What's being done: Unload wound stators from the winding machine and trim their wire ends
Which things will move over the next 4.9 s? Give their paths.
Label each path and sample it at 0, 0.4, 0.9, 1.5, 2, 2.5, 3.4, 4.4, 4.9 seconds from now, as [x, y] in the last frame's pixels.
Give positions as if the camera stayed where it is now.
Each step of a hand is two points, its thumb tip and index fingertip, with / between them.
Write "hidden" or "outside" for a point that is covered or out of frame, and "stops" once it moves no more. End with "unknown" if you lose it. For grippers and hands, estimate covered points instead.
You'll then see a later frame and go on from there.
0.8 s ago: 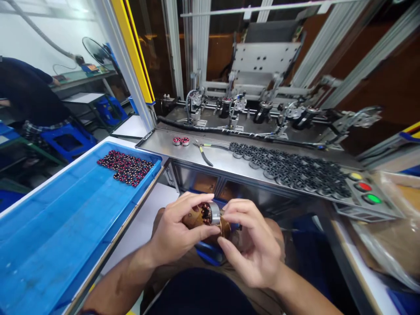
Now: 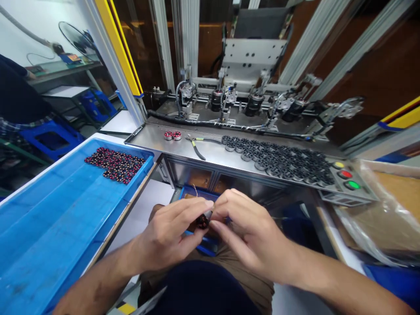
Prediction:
wound stator with metal ring: [204, 219] [200, 221] [165, 196] [146, 196] [158, 200] [191, 196] [190, 201] [191, 207] [188, 209]
green and black cutting pliers: [196, 143] [196, 143] [196, 143] [195, 144] [212, 195] [220, 222] [215, 235] [215, 238] [211, 239]
left hand: [198, 225]/[214, 203] [200, 232]/[207, 213] [171, 207]/[165, 187] [146, 196]/[146, 188] [165, 206]/[164, 189] [197, 198]/[197, 186] [192, 212]/[188, 191] [191, 215]/[189, 202] [188, 219]/[188, 210]
right hand: [217, 219]/[214, 226] [237, 210]/[229, 207] [200, 161]/[201, 159] [195, 151]/[198, 141] [225, 201]/[208, 195] [228, 240]/[217, 214] [210, 254]/[208, 219] [215, 251]/[205, 219] [214, 254]/[202, 218]

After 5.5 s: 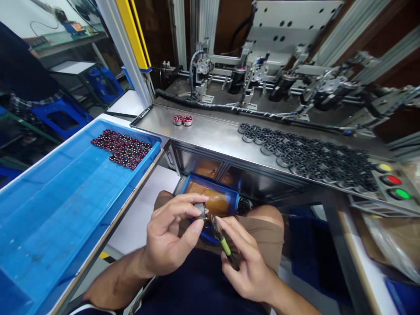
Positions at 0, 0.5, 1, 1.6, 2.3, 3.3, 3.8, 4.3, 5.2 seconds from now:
wound stator with metal ring: [199, 211] [203, 220] [204, 222] [199, 208] [202, 212] [200, 215] [204, 212] [114, 222] [106, 155]
green and black cutting pliers: [224, 242] [222, 241] [222, 243] [239, 232] [231, 251] [230, 248] [232, 240] [228, 208] [209, 123]
left hand: [199, 223]/[201, 215] [200, 233]/[204, 221] [201, 232]/[207, 217] [195, 214]/[200, 201] [194, 217]/[201, 207] [191, 220]/[198, 205] [193, 218]/[204, 208] [116, 228]/[112, 210] [109, 150]/[108, 148]
right hand: [226, 255]/[216, 218] [224, 256]/[214, 217] [226, 256]/[214, 218] [239, 248]/[231, 215] [248, 288]/[232, 239] [238, 275]/[216, 228] [233, 263]/[214, 225] [230, 223]/[220, 196] [207, 129]/[214, 123]

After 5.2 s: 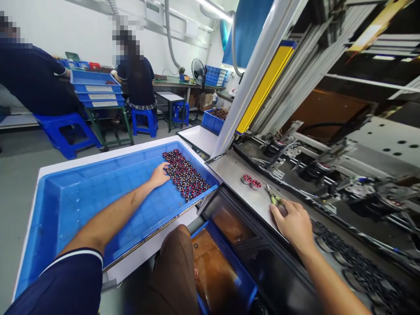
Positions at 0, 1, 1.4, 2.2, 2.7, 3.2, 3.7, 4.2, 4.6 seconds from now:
wound stator with metal ring: [246, 179] [246, 179] [246, 179] outside outside outside outside outside outside
green and black cutting pliers: [276, 199] [277, 202] [278, 203] [281, 209] stops
left hand: [172, 168]/[171, 165] [176, 146]/[173, 145] [248, 174]/[246, 170] outside/[388, 304] outside outside/[332, 297] outside outside outside
right hand: [272, 205]/[279, 200] [274, 206]/[278, 201] [273, 208]/[279, 204] outside/[326, 312] outside outside outside outside outside

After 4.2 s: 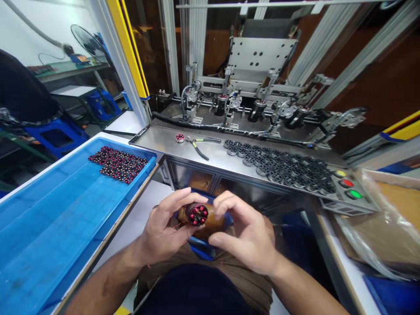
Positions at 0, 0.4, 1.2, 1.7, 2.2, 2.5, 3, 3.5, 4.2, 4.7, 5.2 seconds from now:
wound stator with metal ring: [198, 214] [194, 215] [192, 225] [188, 216] [189, 217] [188, 219] [186, 219] [194, 224] [202, 219] [202, 207] [201, 207]
left hand: [197, 229]/[188, 191] [198, 232]/[198, 204] [198, 237]/[194, 211] [195, 226]/[191, 202] [196, 227]/[192, 203] [195, 229]/[194, 203] [192, 231]/[192, 204] [199, 244]/[202, 210] [214, 238]/[201, 204] [204, 239]/[200, 191] [183, 228]/[190, 210]
right hand: [210, 234]/[220, 223] [214, 218]/[216, 227] [212, 218]/[211, 224] [210, 219]/[208, 214] [205, 218]/[204, 222] [213, 218]/[209, 223] [206, 227]/[200, 233] [206, 244]/[199, 216] [224, 226]/[216, 226] [220, 207]/[214, 213] [218, 200]/[213, 209]

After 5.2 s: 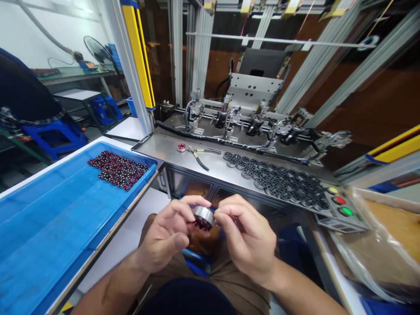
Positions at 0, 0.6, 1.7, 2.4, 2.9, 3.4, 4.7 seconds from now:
left hand: [187, 238]/[193, 221] [199, 242]/[197, 224] [204, 253]/[195, 222] [191, 221]/[191, 203] [197, 228]/[196, 205] [201, 216]/[215, 210] [206, 226]/[201, 205]
right hand: [220, 212]/[216, 221] [219, 219]/[214, 226] [224, 227]/[221, 228] [225, 215]/[223, 222] [225, 213]/[223, 218] [225, 214]/[222, 221] [227, 208]/[226, 223]

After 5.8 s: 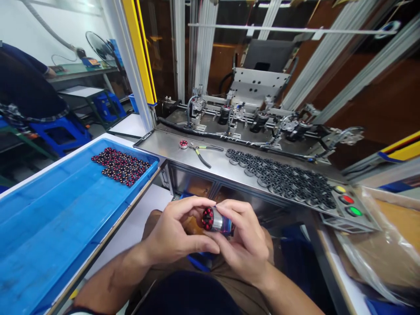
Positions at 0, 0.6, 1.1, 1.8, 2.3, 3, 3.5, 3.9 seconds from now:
wound stator with metal ring: [211, 219] [212, 223] [214, 226] [196, 221] [167, 203] [156, 202] [175, 198] [179, 206]
green and black cutting pliers: [199, 151] [199, 151] [199, 151] [199, 151] [199, 151] [202, 151] [211, 235] [203, 239]
left hand: [216, 248]/[214, 205] [215, 241]/[216, 212] [209, 231]/[225, 215] [196, 228]/[205, 214] [168, 211]/[169, 195] [157, 201]/[159, 192] [180, 207]/[178, 189] [184, 215]/[182, 194]
right hand: [211, 226]/[218, 209] [230, 225]/[231, 237] [231, 232]/[230, 235] [212, 225]/[205, 227] [198, 161]/[202, 147] [204, 154]/[205, 150] [201, 253]/[203, 223] [199, 249]/[193, 217]

